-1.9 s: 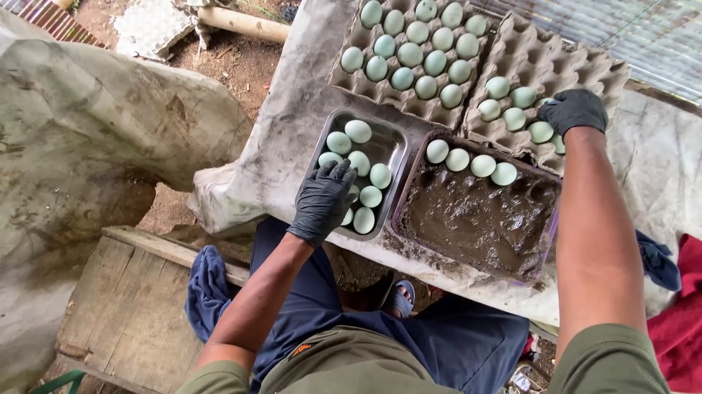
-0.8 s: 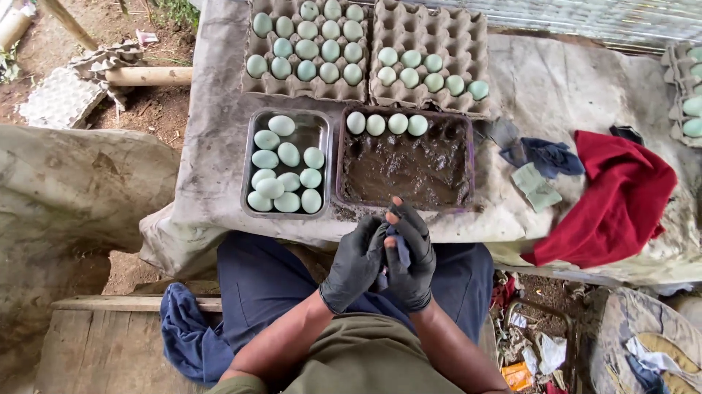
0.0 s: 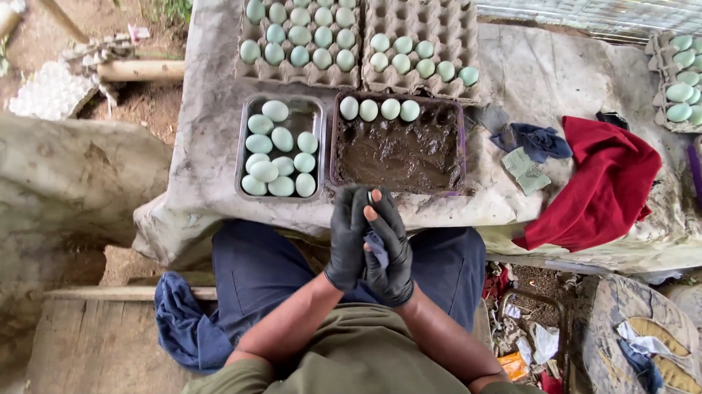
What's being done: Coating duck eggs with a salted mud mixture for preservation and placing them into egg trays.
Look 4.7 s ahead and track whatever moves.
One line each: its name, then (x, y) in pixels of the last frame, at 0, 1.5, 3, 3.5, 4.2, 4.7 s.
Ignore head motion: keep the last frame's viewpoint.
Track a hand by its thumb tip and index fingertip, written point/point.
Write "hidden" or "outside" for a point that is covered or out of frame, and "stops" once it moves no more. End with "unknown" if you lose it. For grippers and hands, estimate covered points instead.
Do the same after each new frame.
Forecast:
pale green duck egg: (370, 198) (366, 208) (353, 186) (353, 186) hidden hidden
small dark blue wiping cloth: (376, 247) (384, 200) (372, 208) (365, 213) (364, 182) (362, 186)
left hand: (360, 197)/(367, 193) (354, 205)/(360, 200) (337, 180)/(354, 181) (333, 182)/(345, 180) (355, 201)/(366, 194) (356, 197)/(359, 179)
right hand: (368, 241)/(369, 206) (385, 201)/(374, 189) (370, 226)/(371, 192) (368, 230)/(369, 195) (379, 196)/(364, 175) (372, 199)/(362, 177)

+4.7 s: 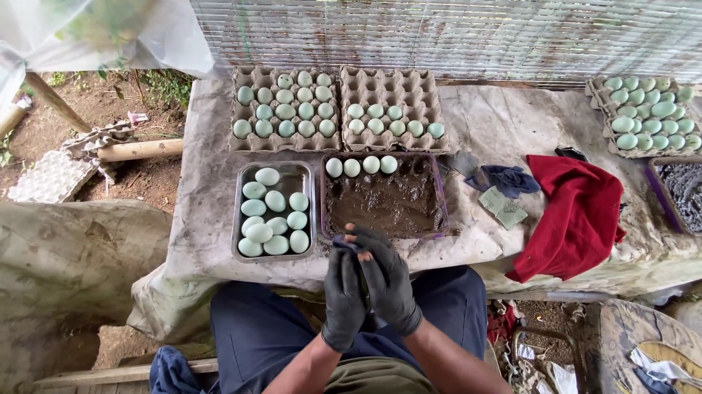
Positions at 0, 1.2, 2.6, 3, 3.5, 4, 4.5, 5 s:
pale green duck egg: hidden hidden hidden (359, 245) (328, 238) (330, 240) (331, 243) (333, 245)
small dark blue wiping cloth: (349, 246) (345, 248) (356, 214) (376, 233) (349, 266) (365, 252) (366, 257) (330, 272)
left hand: (345, 257)/(347, 239) (341, 260)/(342, 247) (339, 202)/(354, 187) (349, 221)/(367, 222) (312, 221)/(329, 222) (356, 251)/(363, 240) (350, 257)/(358, 247) (321, 238)/(335, 237)
right hand: (359, 257)/(348, 237) (352, 253)/(338, 238) (364, 221)/(356, 196) (375, 248)/(366, 229) (358, 276)/(350, 257) (374, 259)/(368, 239) (365, 259)/(363, 242) (350, 277)/(341, 255)

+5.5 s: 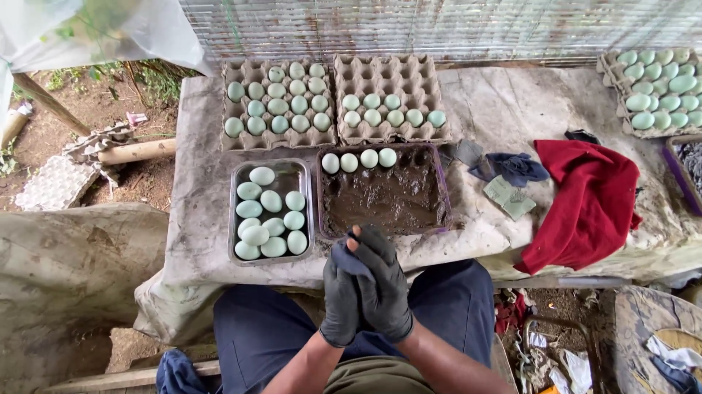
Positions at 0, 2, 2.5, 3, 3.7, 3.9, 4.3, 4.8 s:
pale green duck egg: hidden (341, 260) (360, 278) (349, 247) hidden hidden hidden (324, 210)
small dark blue wiping cloth: (351, 263) (347, 286) (371, 262) (381, 272) (372, 258) (365, 267) (372, 265) (370, 275)
left hand: (344, 253)/(352, 242) (337, 265)/(334, 249) (357, 257)/(366, 246) (337, 231)/(350, 227) (350, 247)/(359, 238) (341, 245)/(357, 238) (340, 248)/(355, 241) (294, 190)/(324, 189)
right hand: (362, 267)/(351, 239) (345, 282)/(344, 263) (370, 260)/(359, 236) (372, 271)/(371, 250) (376, 266)/(368, 241) (365, 268)/(357, 243) (380, 267)/(368, 241) (364, 266)/(355, 248)

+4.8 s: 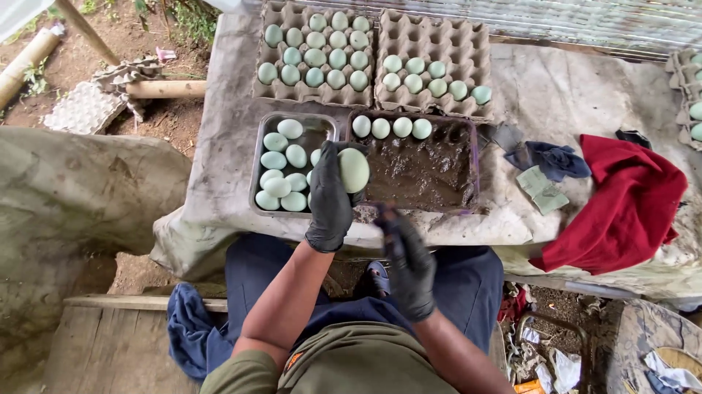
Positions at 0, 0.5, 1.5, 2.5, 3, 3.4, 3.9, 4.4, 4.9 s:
pale green duck egg: (352, 171) (362, 185) hidden hidden (371, 212) (366, 207) (379, 184) (393, 199) (373, 176)
small dark blue wiping cloth: (392, 242) (398, 223) (378, 227) (403, 233) (394, 246) (385, 251) (395, 223) (406, 183) (422, 195)
left hand: (326, 145)/(356, 149) (348, 160)/(353, 165) (376, 199)/(391, 195) (383, 215)/(387, 204) (366, 219)/(374, 214) (355, 207)/(369, 207) (366, 178)/(382, 171) (375, 173)/(387, 165) (370, 158)/(380, 154)
right hand: (387, 233)/(380, 213) (392, 228)/(394, 203) (367, 230)/(368, 211) (376, 255)/(397, 205) (384, 240)/(377, 208) (379, 247)/(368, 213) (384, 212)/(375, 181) (424, 167)/(410, 139) (424, 188)/(425, 163)

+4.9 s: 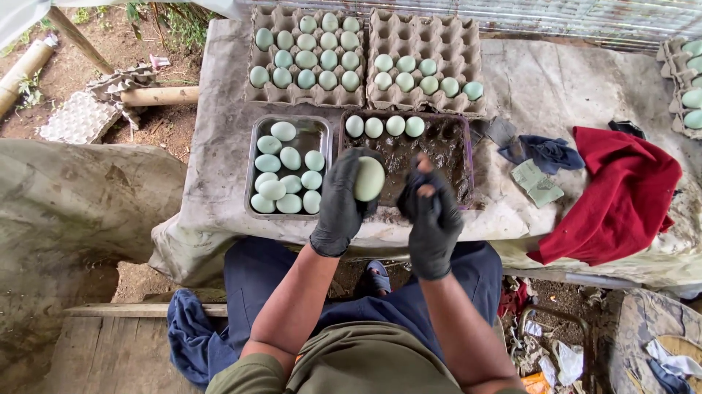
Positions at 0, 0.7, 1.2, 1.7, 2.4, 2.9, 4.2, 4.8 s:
pale green duck egg: (367, 178) (373, 191) (354, 173) (361, 181) (372, 183) (359, 174) hidden (376, 219)
small dark blue wiping cloth: (416, 196) (405, 200) (378, 233) (382, 221) (378, 235) (373, 235) (411, 187) (412, 190)
left hand: (364, 160)/(373, 156) (391, 175)/(383, 178) (338, 144)/(357, 164) (347, 155)/(364, 169) (361, 177)/(375, 170) (346, 153)/(358, 152) (393, 189)/(393, 169) (355, 190)/(378, 190)
right hand: (418, 189)/(418, 163) (388, 189)/(393, 168) (378, 228)/(372, 205) (382, 219)/(382, 194) (371, 218)/(370, 186) (371, 216)/(376, 191) (395, 175)/(382, 157) (411, 177)/(405, 164)

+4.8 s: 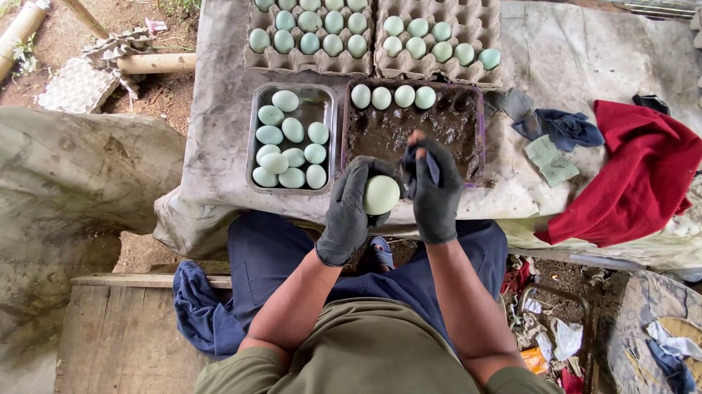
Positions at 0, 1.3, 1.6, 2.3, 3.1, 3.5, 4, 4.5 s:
pale green duck egg: (381, 195) (471, 54) (488, 26) (469, 35) (467, 29) stops
pale green duck egg: (285, 101) (285, 101) (285, 101) (290, 101) (313, 87) (339, 118) (379, 164) (379, 157)
small dark blue wiping cloth: (420, 165) (500, 64) (508, 23) (487, 28) (464, 116) (409, 159) (392, 179) (403, 198)
left hand: (360, 164)/(384, 165) (343, 123)/(341, 111) (288, 131)/(286, 121) (294, 112)/(286, 94) (318, 82)/(319, 75) (383, 130)/(398, 124) (361, 138)/(377, 131) (379, 145)/(388, 136)
right hand: (419, 151)/(414, 137) (458, 66)/(483, 61) (481, 32)/(500, 24) (476, 34)/(488, 33) (462, 100)/(460, 88) (401, 167)/(411, 130) (386, 191)/(391, 157) (382, 173)/(382, 153)

